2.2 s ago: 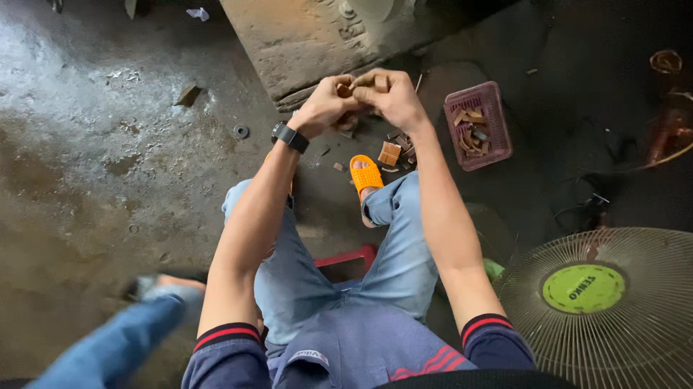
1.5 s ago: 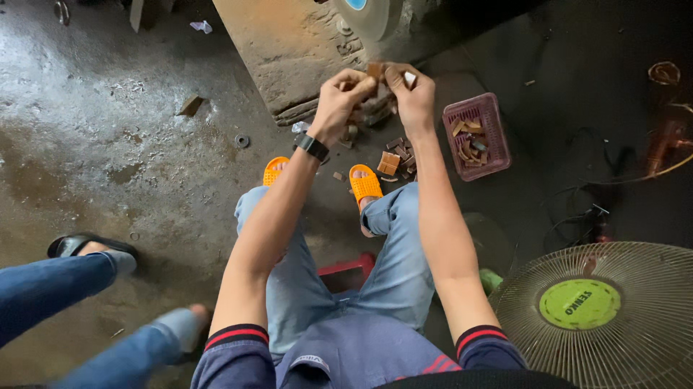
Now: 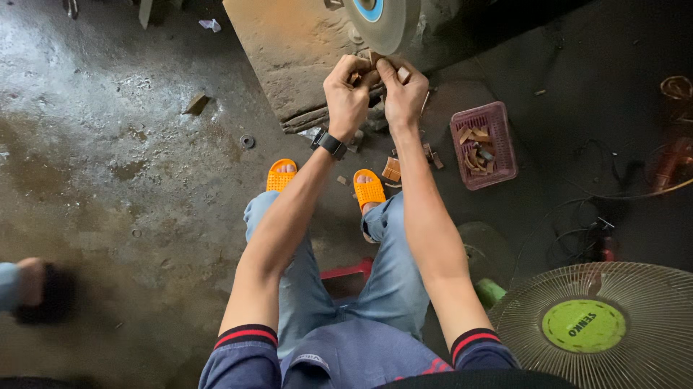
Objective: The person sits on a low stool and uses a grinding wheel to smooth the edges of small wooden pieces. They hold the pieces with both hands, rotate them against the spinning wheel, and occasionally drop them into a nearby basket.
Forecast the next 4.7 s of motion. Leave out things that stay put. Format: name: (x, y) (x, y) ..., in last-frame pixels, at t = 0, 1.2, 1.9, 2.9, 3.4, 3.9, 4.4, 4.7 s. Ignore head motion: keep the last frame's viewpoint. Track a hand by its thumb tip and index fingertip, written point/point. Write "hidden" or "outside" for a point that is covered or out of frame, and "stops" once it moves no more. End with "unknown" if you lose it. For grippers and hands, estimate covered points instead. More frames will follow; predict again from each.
left hand: (376, 72)/(367, 77) (380, 72)/(378, 72) (384, 71)/(378, 73) (366, 60)/(364, 63) (372, 59)/(367, 68) (374, 72)/(364, 78) (374, 74)/(363, 80) (383, 61)/(373, 65)
right hand: (379, 59)/(377, 60) (390, 58)/(388, 66) (390, 59)/(389, 71) (383, 57)/(387, 70) (391, 54)/(397, 70) (389, 66)/(384, 63) (383, 72)/(371, 65) (395, 59)/(393, 69)

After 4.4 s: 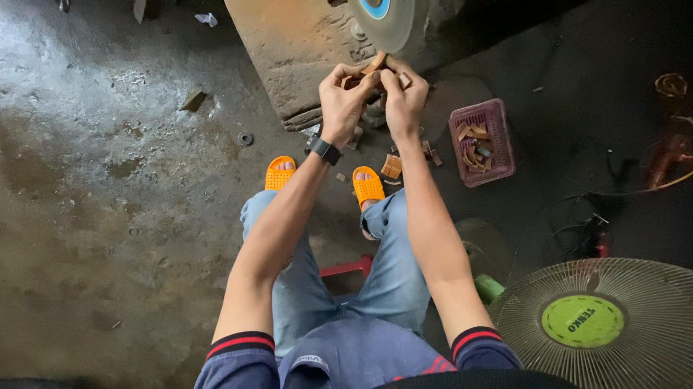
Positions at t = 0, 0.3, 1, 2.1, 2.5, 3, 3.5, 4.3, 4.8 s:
small curved wooden piece: (404, 80) (416, 70) (402, 78) (410, 76) (412, 75) (402, 77) (394, 81) hidden hidden
small curved wooden piece: (374, 64) (381, 60) (373, 60) (365, 51) (376, 63) (372, 61) (366, 63) (400, 98) hidden
small curved wooden piece: hidden hidden hidden hidden hidden hidden hidden (353, 130) (385, 101)
left hand: (376, 73)/(365, 79) (385, 61)/(375, 64) (372, 69)/(360, 77) (361, 57)/(359, 61) (374, 71)/(368, 72) (369, 71)/(358, 80) (360, 76)/(353, 78) (345, 85)/(380, 107) (376, 91)/(389, 113)
right hand: (385, 72)/(373, 64) (398, 59)/(395, 69) (382, 64)/(372, 71) (382, 52)/(381, 66) (394, 63)/(389, 62) (383, 68)/(377, 52) (375, 75)/(367, 59) (372, 105)/(376, 95) (397, 96)/(397, 87)

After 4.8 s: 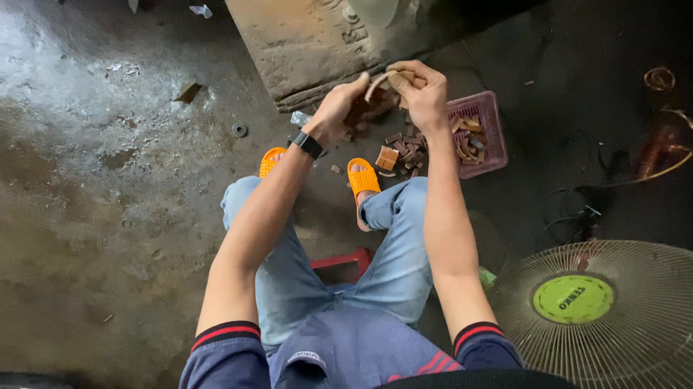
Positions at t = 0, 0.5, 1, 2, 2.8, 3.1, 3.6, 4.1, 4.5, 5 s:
small curved wooden piece: (377, 83) (379, 62) (379, 48) (371, 42) (376, 44) (371, 41) (374, 42) (359, 40) (365, 63) (373, 44)
left hand: (368, 72)/(381, 96) (381, 76)/(374, 74) (381, 59)/(373, 60) (371, 57)/(368, 56) (375, 54)/(372, 55) (370, 53)/(365, 56) (373, 54)/(371, 53) (361, 56)/(359, 54) (359, 78)/(352, 81) (361, 52)/(362, 51)
right hand: (389, 77)/(389, 69) (385, 59)/(385, 68) (385, 46)/(382, 50) (379, 43)/(375, 41) (386, 43)/(382, 44) (380, 41)/(377, 40) (384, 39)/(378, 47) (367, 42)/(372, 68) (362, 62)/(368, 78) (377, 46)/(377, 56)

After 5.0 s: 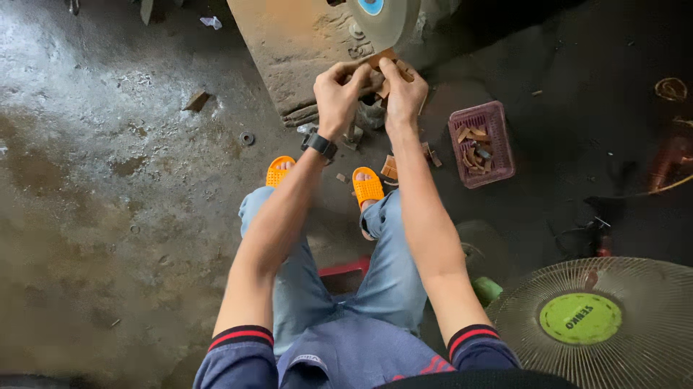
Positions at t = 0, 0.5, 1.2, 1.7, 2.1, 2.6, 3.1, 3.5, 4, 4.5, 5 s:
small curved wooden piece: (379, 58) (384, 56) (360, 60) (378, 58) (376, 57) (372, 59) (371, 63) (365, 74) (392, 58) (366, 62) (370, 58)
left hand: (367, 66)/(368, 65) (376, 52)/(379, 55) (353, 72)/(345, 62) (381, 59)/(371, 70) (377, 62)/(369, 70) (365, 75)/(354, 84) (365, 79)/(354, 89) (362, 78)/(364, 71) (382, 57)/(380, 65) (358, 71)/(352, 60) (367, 70)/(359, 73)
right hand: (383, 60)/(383, 69) (396, 48)/(399, 64) (365, 61)/(365, 67) (393, 54)/(394, 68) (392, 59)/(386, 67) (380, 69)/(376, 77) (371, 66)/(382, 90) (374, 84)/(376, 72) (407, 52)/(405, 49) (377, 62)/(381, 80) (383, 63)/(391, 81)

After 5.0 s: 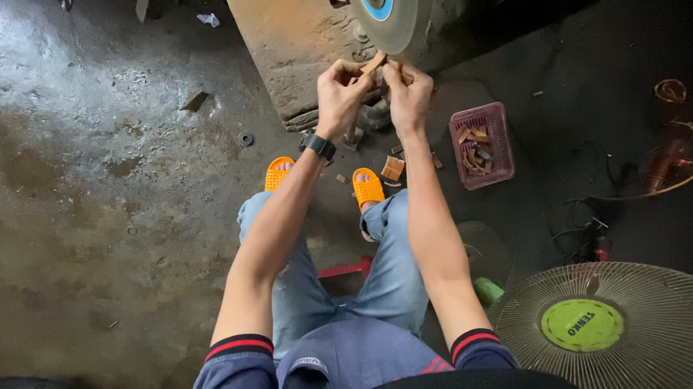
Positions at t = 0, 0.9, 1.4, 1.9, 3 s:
small curved wooden piece: (374, 63) (377, 58) (404, 99) hidden hidden
small curved wooden piece: hidden hidden (355, 120) (385, 103) (387, 61)
left hand: (371, 75)/(363, 77) (377, 61)/(369, 69) (353, 81)/(371, 104) (377, 101)/(388, 127) (386, 74)/(383, 74)
right hand: (387, 67)/(395, 86) (392, 59)/(393, 75) (396, 82)/(400, 86) (384, 113)/(386, 110) (394, 66)/(391, 65)

